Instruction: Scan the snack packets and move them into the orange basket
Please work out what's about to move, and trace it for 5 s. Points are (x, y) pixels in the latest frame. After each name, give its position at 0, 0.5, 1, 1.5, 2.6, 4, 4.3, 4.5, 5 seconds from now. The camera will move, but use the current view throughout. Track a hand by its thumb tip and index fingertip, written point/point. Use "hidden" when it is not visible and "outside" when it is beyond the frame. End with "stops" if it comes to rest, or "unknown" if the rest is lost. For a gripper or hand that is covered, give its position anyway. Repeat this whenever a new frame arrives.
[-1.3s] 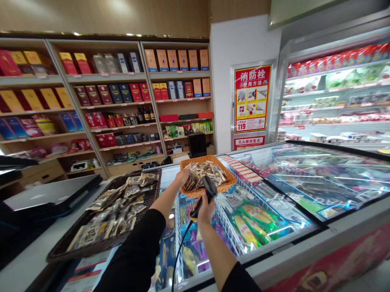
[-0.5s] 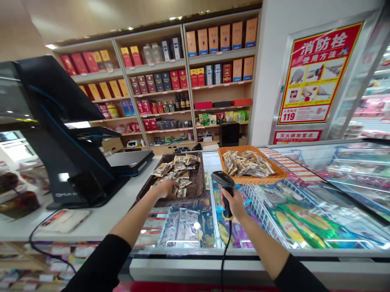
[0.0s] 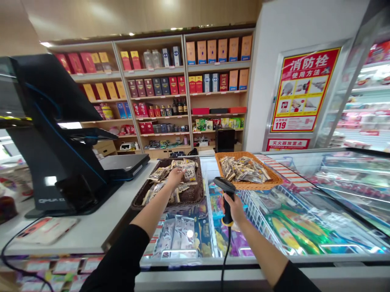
black and yellow barcode scanner: (227, 195) (226, 195) (220, 196) (222, 195) (251, 184) (219, 190) (220, 188) (220, 187) (216, 188)
clear and gold snack packet: (180, 174) (190, 180) (190, 173) (195, 169) (213, 159) hidden hidden hidden hidden
clear and gold snack packet: hidden hidden hidden hidden hidden (178, 173) (183, 170) (184, 174) (191, 169)
left hand: (187, 170)/(184, 172) (197, 173)/(198, 173) (195, 174)/(192, 172) (194, 175)/(195, 174) (210, 163)/(213, 159) (184, 178)/(181, 176) (185, 163)/(184, 169) (185, 167)/(189, 170) (194, 174)/(192, 172)
right hand: (223, 192)/(222, 195) (222, 193)/(220, 195) (215, 200)/(218, 209) (218, 198)/(216, 207) (250, 181)/(246, 184) (218, 187)/(214, 189) (220, 186)/(216, 188) (220, 185)/(217, 188) (212, 191)/(214, 197)

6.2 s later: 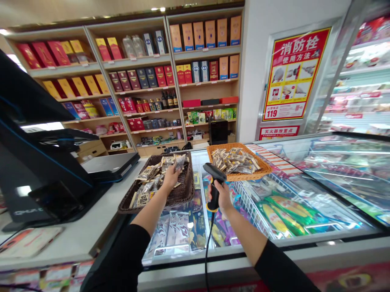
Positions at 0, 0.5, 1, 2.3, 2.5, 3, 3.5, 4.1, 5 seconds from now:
black and yellow barcode scanner: (215, 180) (261, 174) (257, 172) (221, 186) (220, 185) (218, 186) (217, 188) (212, 189) (208, 190)
clear and gold snack packet: (180, 162) (240, 158) (235, 150) hidden hidden hidden hidden hidden hidden
clear and gold snack packet: hidden hidden hidden (179, 178) (181, 179) (180, 181) (179, 175) (179, 169) (183, 171)
left hand: (181, 168)/(182, 168) (240, 162)/(244, 156) (240, 154)/(239, 149) (184, 182)/(182, 183) (184, 179)/(183, 182) (186, 184)/(173, 181) (181, 178)/(175, 168) (181, 169)/(178, 168) (182, 169)/(178, 169)
right hand: (215, 180)/(211, 182) (265, 171)/(259, 174) (258, 170)/(254, 174) (220, 184)/(219, 187) (219, 184)/(219, 188) (216, 185)/(215, 188) (215, 186)/(213, 187) (207, 193)/(209, 200) (205, 196)/(206, 201)

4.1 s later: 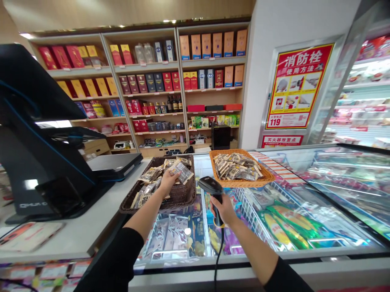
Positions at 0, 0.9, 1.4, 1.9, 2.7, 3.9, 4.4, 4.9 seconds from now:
black and yellow barcode scanner: (214, 193) (210, 194) (243, 175) (260, 177) (251, 180) (216, 189) stops
clear and gold snack packet: (182, 171) (185, 174) (209, 164) (234, 156) hidden hidden hidden hidden
clear and gold snack packet: hidden hidden hidden hidden hidden (175, 170) (180, 167) (182, 166)
left hand: (183, 172)/(181, 170) (185, 172)/(180, 171) (210, 163)/(207, 164) (234, 158)/(232, 157) (191, 166)/(192, 165) (182, 172)/(173, 167) (175, 165)/(173, 164) (183, 169)/(181, 171)
right hand: (209, 197)/(210, 204) (207, 200)/(207, 205) (244, 175)/(239, 175) (260, 174)/(256, 178) (249, 179)/(246, 180) (214, 187)/(213, 189) (215, 188)/(213, 189) (212, 193)/(213, 198)

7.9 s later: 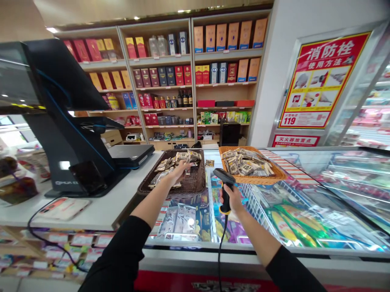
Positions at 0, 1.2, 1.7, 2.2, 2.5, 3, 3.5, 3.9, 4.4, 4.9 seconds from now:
black and yellow barcode scanner: (225, 184) (238, 177) (252, 175) (225, 182) (223, 186) (223, 186) (223, 186) (225, 183) (225, 183) (228, 181)
clear and gold snack packet: (187, 167) (208, 162) (234, 159) hidden hidden hidden hidden hidden hidden hidden
clear and gold snack packet: hidden hidden hidden hidden (176, 181) (189, 178) (196, 167) (202, 159) (204, 161) (207, 165)
left hand: (193, 163)/(191, 162) (210, 158)/(211, 158) (233, 162)/(233, 160) (190, 169)/(190, 168) (183, 190)/(177, 183) (192, 181)/(192, 178) unknown
right hand: (223, 184)/(221, 184) (235, 176)/(233, 179) (251, 172)/(247, 174) (225, 182)/(222, 184) (222, 186)/(219, 186) (221, 186)/(218, 187) (220, 186)/(218, 187) (222, 187)/(223, 191) (222, 187)/(225, 195) (225, 184)/(227, 191)

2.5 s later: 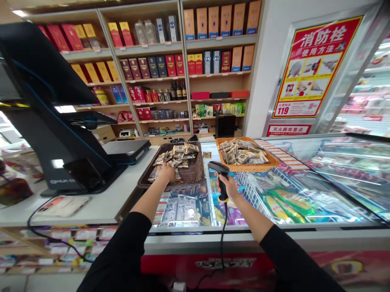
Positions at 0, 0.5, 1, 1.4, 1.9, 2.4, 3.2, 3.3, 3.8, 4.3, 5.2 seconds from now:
black and yellow barcode scanner: (221, 175) (220, 175) (220, 175) (222, 172) (222, 172) (225, 170) (245, 163) (244, 164) (221, 175) (220, 175) (225, 170)
clear and gold snack packet: (174, 174) (187, 170) (194, 159) (199, 151) (201, 153) (204, 156) (232, 150) (228, 152) hidden hidden hidden
clear and gold snack packet: hidden hidden hidden hidden hidden hidden hidden hidden hidden (177, 160) (195, 150)
left hand: (182, 181)/(176, 175) (190, 173)/(190, 170) unknown
right hand: (219, 175)/(216, 176) (218, 175)/(216, 176) (218, 175)/(216, 177) (219, 176)/(220, 180) (219, 176)/(223, 183) (223, 173)/(225, 179) (244, 162)/(241, 168) (241, 163)/(238, 169) (219, 174)/(217, 175) (218, 175)/(217, 176) (222, 174)/(222, 179)

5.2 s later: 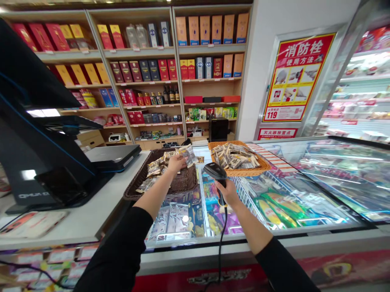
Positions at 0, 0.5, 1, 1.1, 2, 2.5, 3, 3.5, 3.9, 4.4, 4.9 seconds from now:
black and yellow barcode scanner: (218, 177) (219, 177) (220, 177) (221, 175) (238, 171) (206, 182) (203, 183) (219, 177) (217, 177) (227, 172) (239, 170)
clear and gold snack packet: (186, 156) (199, 158) (199, 158) (199, 158) (219, 158) hidden hidden hidden hidden hidden hidden
clear and gold snack packet: hidden hidden hidden hidden hidden hidden (157, 181) (181, 167) (198, 157) (201, 159) (222, 155)
left hand: (190, 158)/(189, 157) (199, 159)/(199, 158) (199, 160)/(199, 158) (200, 159)/(199, 158) (217, 155)/(218, 156) (154, 182)/(150, 180) (158, 184)/(151, 181) unknown
right hand: (215, 181)/(214, 187) (216, 180)/(219, 188) (217, 180)/(220, 189) (219, 177)/(221, 185) (236, 170)/(232, 174) (203, 185)/(202, 186) (201, 187)/(201, 189) (217, 179)/(215, 180) (214, 180)/(217, 189) (223, 174)/(223, 180) (238, 168)/(235, 173)

